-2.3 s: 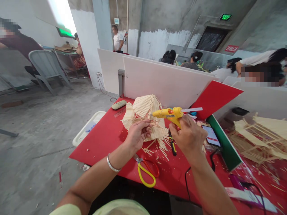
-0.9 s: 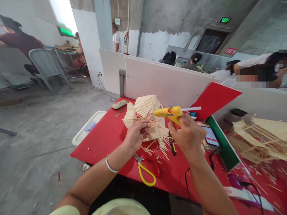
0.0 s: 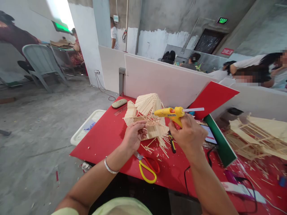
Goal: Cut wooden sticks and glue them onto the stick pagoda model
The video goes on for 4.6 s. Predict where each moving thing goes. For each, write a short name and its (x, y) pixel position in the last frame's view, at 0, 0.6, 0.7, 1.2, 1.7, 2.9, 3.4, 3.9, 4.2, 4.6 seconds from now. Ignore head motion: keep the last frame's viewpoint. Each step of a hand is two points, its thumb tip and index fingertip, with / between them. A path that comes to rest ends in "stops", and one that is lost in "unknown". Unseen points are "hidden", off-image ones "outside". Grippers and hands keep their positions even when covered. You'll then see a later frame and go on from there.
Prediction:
yellow hot glue gun: (171, 113) (173, 113) (172, 113) (170, 112) (175, 115) (192, 169) stops
small wooden stick piece: (144, 121) (145, 121) (145, 121) (144, 121) (144, 123) hidden (149, 154) (146, 146) stops
left hand: (145, 125)/(146, 122) (147, 126)/(147, 122) (146, 125)/(146, 123) (145, 125)/(145, 122) (144, 126)/(144, 124) outside unknown
right hand: (174, 120)/(180, 115) (176, 121)/(180, 116) (175, 120)/(179, 116) (173, 119)/(177, 115) (175, 122)/(181, 119) (164, 162)/(163, 159) (154, 152)/(154, 152) (152, 149)/(152, 150) (156, 151)/(155, 151) (152, 150)/(152, 151)

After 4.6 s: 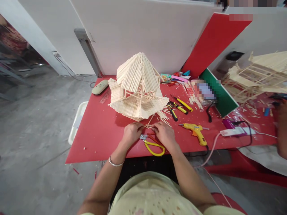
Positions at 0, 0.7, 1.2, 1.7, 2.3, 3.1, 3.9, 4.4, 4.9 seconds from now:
small wooden stick piece: (148, 127) (148, 127) (150, 127) (141, 93) (143, 88) (147, 126) (145, 124) (148, 128) (151, 127)
left hand: (141, 128)/(145, 127) (147, 130)/(149, 128) (149, 127)/(150, 129) (142, 95)/(141, 96) (139, 89)/(139, 91) (141, 129)/(143, 129) (141, 129)/(141, 131) (146, 128)/(146, 130) (152, 131)/(153, 132)
right hand: (154, 128)/(154, 128) (153, 128)/(154, 130) (157, 124)/(153, 121) (164, 114)/(161, 110) (154, 96)/(146, 85) (156, 126)/(156, 125) (150, 128)/(149, 129) (151, 131)/(150, 131) (154, 125)/(149, 123)

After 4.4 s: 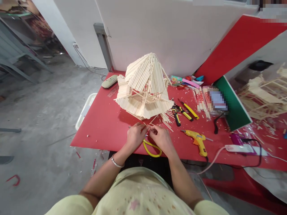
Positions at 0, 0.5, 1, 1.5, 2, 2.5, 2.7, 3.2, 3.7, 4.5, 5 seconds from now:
small wooden stick piece: (148, 127) (150, 127) (147, 95) (144, 90) (142, 87) (143, 87) (143, 88) (156, 136) (161, 137) (155, 136) (150, 133)
left hand: (147, 127)/(147, 129) (151, 131)/(152, 133) (146, 95)/(146, 97) (144, 92)/(143, 93) (141, 88)/(143, 90) (143, 88)/(142, 91) (144, 89)/(141, 93) (155, 138)/(154, 140) (162, 140)/(160, 141) (157, 136)/(154, 136) (151, 134)/(151, 134)
right hand: (151, 131)/(150, 131) (153, 126)/(149, 123) (157, 106)/(151, 92) (151, 96)/(145, 81) (150, 95)/(144, 80) (150, 94)/(144, 80) (150, 95)/(144, 79) (160, 135)/(157, 129) (165, 138)/(160, 134) (179, 117)/(186, 109) (177, 117)/(184, 111)

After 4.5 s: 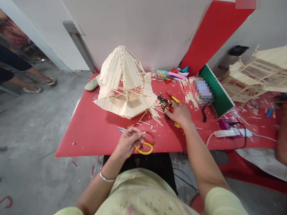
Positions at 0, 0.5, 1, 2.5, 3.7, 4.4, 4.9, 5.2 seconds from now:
scissors with yellow and red handles: (142, 142) (142, 142) (142, 142) (139, 151) (144, 152) (142, 154) (145, 152) (142, 153)
small wooden stick piece: (140, 134) (134, 131) (133, 133) (119, 143) (123, 144) (122, 146) (125, 142) (122, 143)
left hand: (142, 133)/(140, 134) (135, 132)/(136, 132) (133, 133)/(133, 132) (120, 141)/(123, 141) (124, 143)/(127, 144) (124, 145)/(127, 149) (125, 143)/(127, 143) (125, 143)/(126, 143)

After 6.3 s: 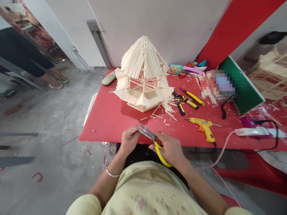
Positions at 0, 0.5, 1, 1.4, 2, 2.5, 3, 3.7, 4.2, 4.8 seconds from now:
scissors with yellow and red handles: (157, 142) (157, 142) (159, 141) (158, 143) (157, 142) (159, 139) (157, 136) (157, 129) stops
yellow utility knife: (194, 97) (194, 97) (194, 97) (194, 97) (194, 97) (194, 97) (194, 97) (194, 97) (195, 90) (171, 126)
small wooden stick piece: (139, 131) (139, 132) (142, 131) (139, 133) (139, 132) (140, 128) (135, 123) (148, 121) (153, 117) (153, 123)
left hand: (142, 131)/(144, 133) (141, 130)/(144, 133) (142, 130)/(144, 135) (141, 131)/(142, 137) (141, 131)/(141, 138) (140, 128)/(141, 131) (131, 121)/(130, 122) (150, 122)/(150, 123) (154, 118)/(156, 120) (154, 122)/(155, 127)
right hand: (151, 144)/(153, 133) (152, 144)/(154, 133) (154, 143)/(155, 133) (152, 145)/(154, 134) (152, 147)/(153, 132) (155, 140)/(156, 131) (154, 137)/(156, 128) (181, 110)/(181, 106) (196, 93)/(199, 90) (175, 132)/(171, 120)

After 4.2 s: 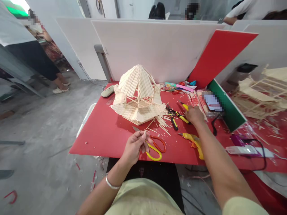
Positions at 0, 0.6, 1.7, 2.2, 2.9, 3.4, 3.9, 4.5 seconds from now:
yellow hot glue gun: (195, 142) (195, 142) (195, 142) (195, 142) (195, 143) (200, 137) (204, 74) (153, 56)
yellow utility knife: (186, 107) (161, 143) (169, 145) (185, 112) (189, 116) (189, 116) (189, 116) hidden
small wooden stick piece: (145, 133) (144, 139) (146, 146) (138, 141) (134, 132) (130, 111) (135, 95) (134, 92)
left hand: (146, 134)/(148, 136) (146, 138)/(147, 143) (145, 150)/(146, 159) (139, 142)/(141, 146) (133, 136)/(137, 140) (131, 116)/(134, 116) (134, 99)/(137, 100) (134, 96)/(133, 99)
right hand: (187, 110)/(190, 108) (166, 149)/(162, 137) (181, 138)/(181, 126) (184, 112)/(188, 112) (197, 148)/(201, 148) (201, 145)/(202, 142) (183, 99)/(196, 95) (164, 81)/(175, 69)

